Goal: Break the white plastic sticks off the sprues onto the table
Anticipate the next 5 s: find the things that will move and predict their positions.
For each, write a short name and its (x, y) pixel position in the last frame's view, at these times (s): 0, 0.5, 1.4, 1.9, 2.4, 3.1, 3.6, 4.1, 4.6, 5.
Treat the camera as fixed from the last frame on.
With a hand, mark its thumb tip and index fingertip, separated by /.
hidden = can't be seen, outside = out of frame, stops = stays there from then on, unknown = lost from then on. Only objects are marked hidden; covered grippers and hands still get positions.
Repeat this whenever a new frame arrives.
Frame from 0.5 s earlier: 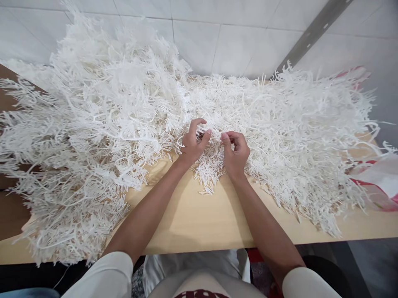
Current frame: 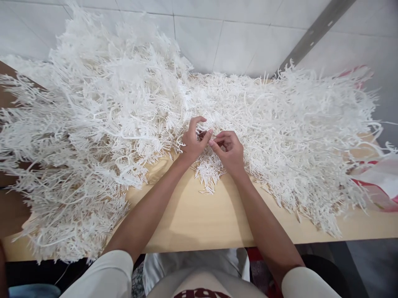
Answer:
white branched plastic sprue: (204, 132) (208, 137) (210, 138) (210, 139) (212, 141) (207, 133) (211, 132) (213, 135) (210, 135) (211, 138)
left hand: (212, 130)/(205, 123) (207, 134)/(216, 131) (217, 139)/(218, 137) (219, 140)/(216, 139) (219, 142)/(217, 143) (203, 129)/(203, 108) (207, 134)/(212, 117) (216, 139)/(218, 134) (218, 138)/(213, 139) (220, 139)/(216, 140)
right hand: (209, 143)/(215, 136) (222, 133)/(227, 135) (218, 136)/(219, 133) (234, 128)/(228, 132) (239, 129)/(234, 134) (224, 133)/(223, 133) (221, 138)/(224, 123) (227, 134)/(233, 125) (237, 129)/(235, 123) (234, 129)/(227, 133)

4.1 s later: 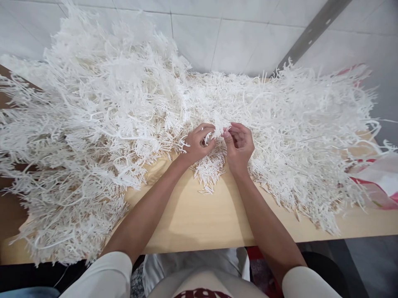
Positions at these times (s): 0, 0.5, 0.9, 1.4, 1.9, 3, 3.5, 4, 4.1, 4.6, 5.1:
white branched plastic sprue: (211, 134) (208, 134) (210, 137) (210, 136) (210, 137) (212, 139) (208, 135) (217, 141) (217, 141) (212, 137) (213, 138)
left hand: (215, 138)/(216, 134) (216, 137)/(212, 138) (218, 139)/(215, 140) (220, 139)/(210, 144) (216, 139)/(211, 142) (222, 140)/(217, 142) (218, 135)/(212, 137) (223, 141)/(219, 144) (224, 141)/(220, 143) (219, 137)/(216, 141) (221, 138)/(220, 139)
right hand: (225, 133)/(231, 124) (236, 129)/(233, 122) (232, 128)/(226, 132) (224, 131)/(221, 134) (216, 136)/(214, 134) (230, 130)/(228, 133) (218, 134)/(217, 134) (231, 131)/(228, 139) (232, 131)/(229, 139) (227, 130)/(224, 129) (222, 132)/(219, 133)

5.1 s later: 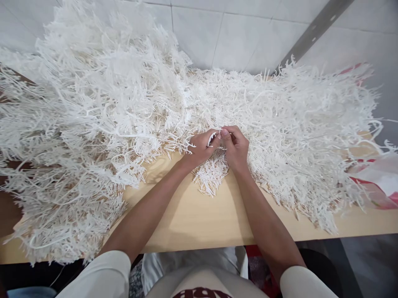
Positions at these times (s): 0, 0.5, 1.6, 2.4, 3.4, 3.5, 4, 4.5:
white branched plastic sprue: (214, 137) (212, 137) (213, 129) (214, 134) (206, 135) (208, 134) (211, 136) (203, 139)
left hand: (222, 136)/(220, 137) (219, 137)/(215, 144) (212, 131)/(214, 119) (220, 134)/(217, 115) (217, 132)/(214, 135) (217, 132)/(214, 133) (219, 134)/(222, 134) (216, 135)/(218, 138)
right hand: (224, 131)/(220, 131) (235, 126)/(234, 122) (222, 131)/(227, 128) (223, 134)/(222, 133) (248, 130)/(241, 131) (231, 130)/(231, 127) (220, 133)/(218, 130) (240, 131)/(234, 134)

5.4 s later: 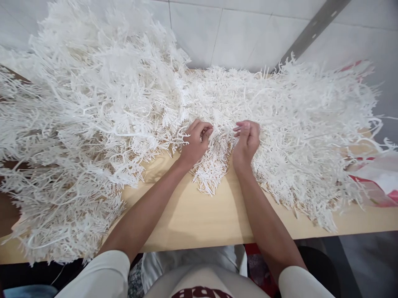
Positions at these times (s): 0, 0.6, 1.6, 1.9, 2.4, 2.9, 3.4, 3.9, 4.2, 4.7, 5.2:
white branched plastic sprue: (202, 134) (206, 138) (222, 131) (218, 120) (193, 109) (206, 111) (197, 101) (197, 110) (197, 118) (191, 111) (189, 110)
left hand: (212, 129)/(213, 130) (220, 135)/(219, 138) (215, 144)/(227, 141) (207, 117)/(209, 115) (185, 86)/(184, 100) (185, 85)/(184, 101) (131, 53)/(153, 80) (159, 68)/(163, 85) (175, 75)/(160, 88) (128, 61)/(133, 92) (135, 66)/(142, 101)
right hand: (248, 124)/(235, 125) (255, 124)/(241, 128) (249, 123)/(246, 124) (239, 120)/(241, 107) (206, 124)/(197, 114) (222, 135)/(209, 129) (241, 96)/(237, 102) (246, 81)/(229, 100) (236, 97)/(226, 104) (237, 120)/(234, 110) (249, 78)/(245, 81)

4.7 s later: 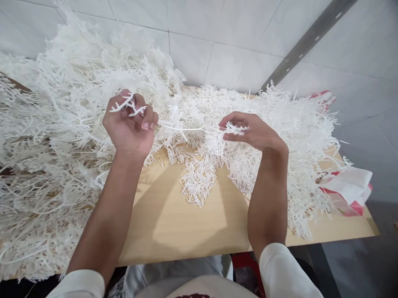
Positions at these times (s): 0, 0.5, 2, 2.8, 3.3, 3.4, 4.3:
white branched plastic sprue: (182, 128) (180, 127) (209, 130) (199, 132) (198, 138) (197, 138) (200, 141)
left hand: (129, 87)/(130, 110) (134, 93)/(139, 119) (198, 144)/(210, 133) (208, 136)/(205, 135) (205, 140)/(200, 148) (203, 140)/(198, 147) (206, 144)/(202, 152)
right hand: (222, 137)/(221, 128) (231, 105)/(229, 104) (218, 127)/(220, 118) (203, 132)/(202, 124) (199, 138)/(200, 135) (199, 136)/(201, 134) (201, 141)/(204, 142)

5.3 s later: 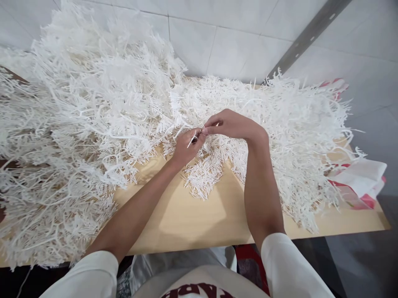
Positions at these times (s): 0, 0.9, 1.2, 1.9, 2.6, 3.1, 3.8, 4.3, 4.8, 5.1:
left hand: (207, 133)/(203, 141) (207, 133)/(205, 137) (206, 132)/(204, 138) (204, 131)/(205, 133) (208, 134)/(207, 140) (208, 134)/(208, 135) (208, 133)/(206, 136) (202, 131)/(201, 137) (207, 131)/(206, 135) (208, 133)/(208, 135)
right hand: (202, 132)/(207, 137) (204, 134)/(207, 136) (200, 123)/(206, 130) (203, 122)/(205, 126) (202, 131)/(205, 130) (206, 124)/(206, 127) (205, 128)/(207, 129) (196, 124)/(198, 125) (208, 120)/(207, 119) (203, 131)/(206, 131)

